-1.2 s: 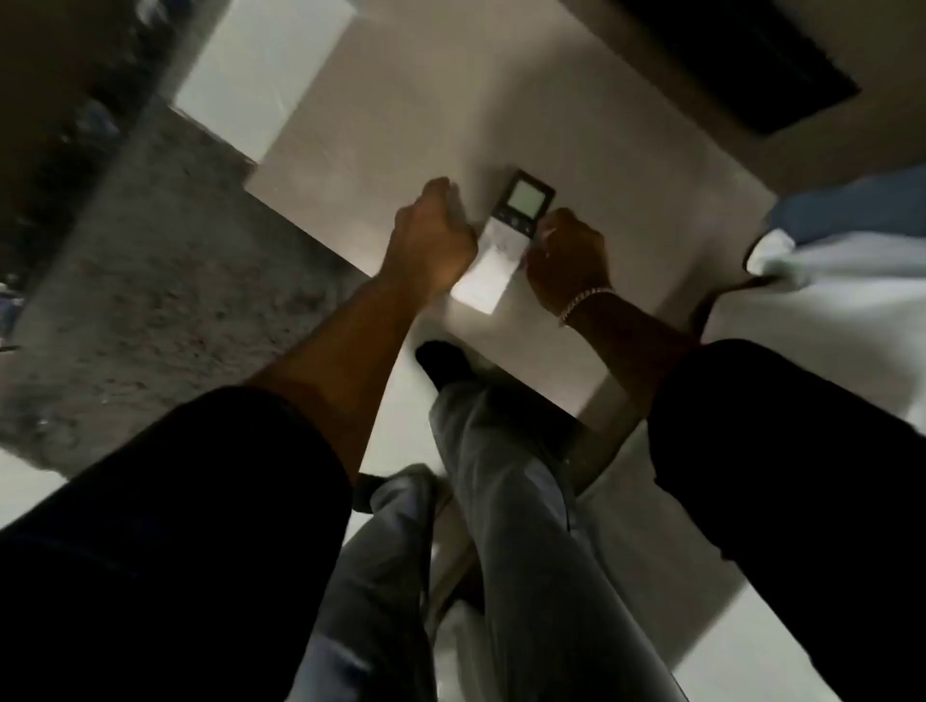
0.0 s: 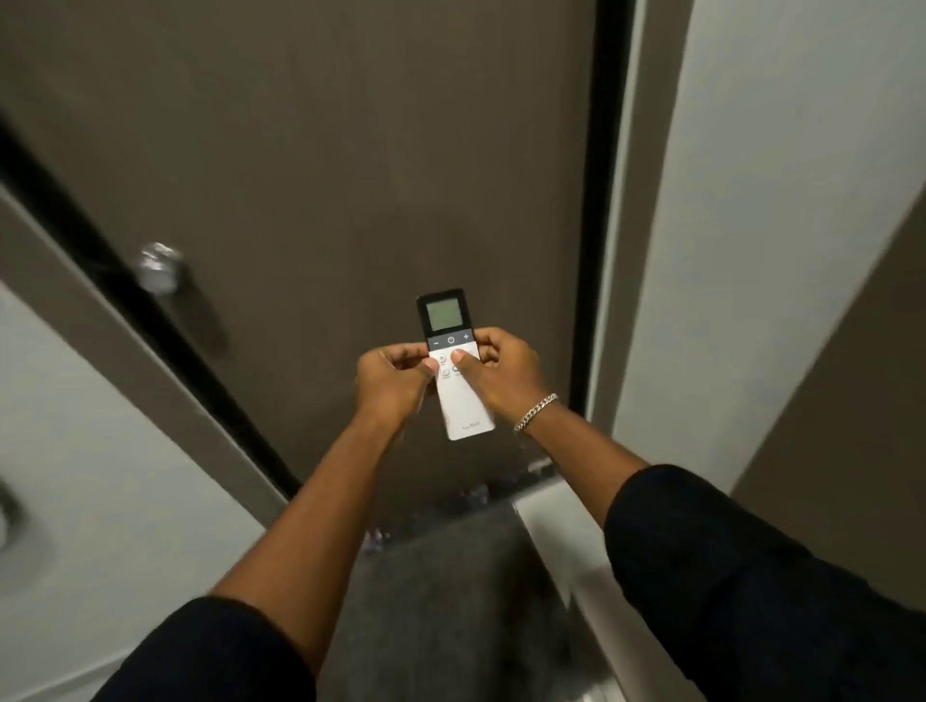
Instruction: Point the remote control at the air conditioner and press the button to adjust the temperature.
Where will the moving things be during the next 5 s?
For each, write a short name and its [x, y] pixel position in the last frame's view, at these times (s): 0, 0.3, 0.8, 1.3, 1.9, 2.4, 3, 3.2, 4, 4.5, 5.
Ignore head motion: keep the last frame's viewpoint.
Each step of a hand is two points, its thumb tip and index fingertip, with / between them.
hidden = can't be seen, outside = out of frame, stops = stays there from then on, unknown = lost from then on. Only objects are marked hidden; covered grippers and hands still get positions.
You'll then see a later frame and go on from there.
white and black air conditioner remote control: [456, 365] [278, 146] outside outside outside outside hidden hidden hidden hidden hidden
left hand: [434, 364]/[436, 354] [230, 134]/[236, 115] outside outside unknown
right hand: [456, 357]/[461, 345] [259, 110]/[268, 84] outside outside unknown

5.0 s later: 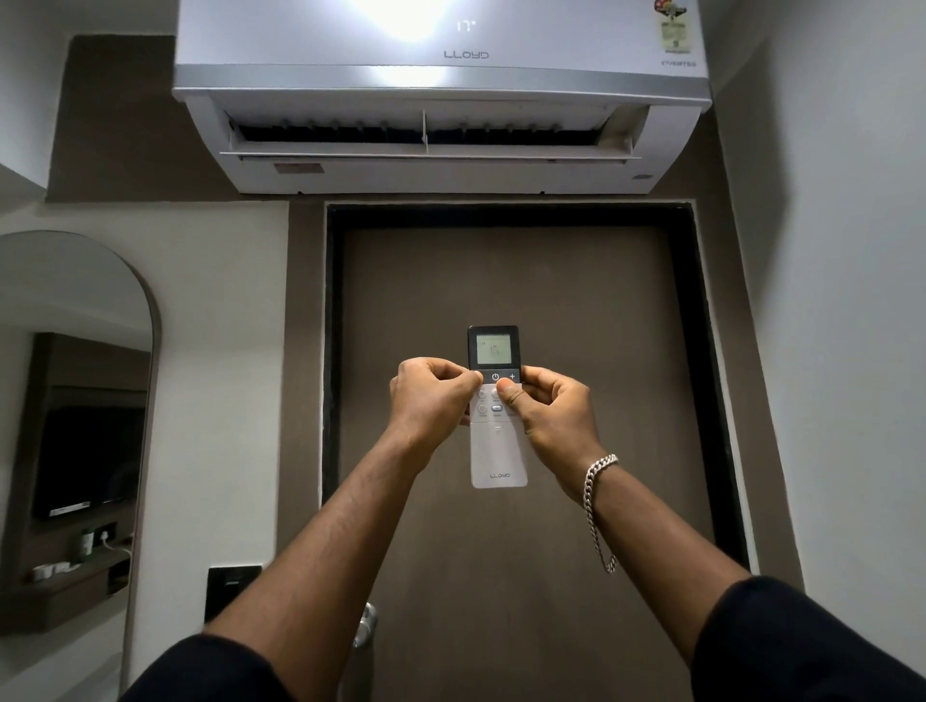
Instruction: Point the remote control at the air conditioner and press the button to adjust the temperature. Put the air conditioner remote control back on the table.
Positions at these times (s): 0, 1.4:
white and black air conditioner remote control: [496, 407] outside
left hand: [476, 371]/[475, 387] outside
right hand: [499, 380]/[508, 374] outside

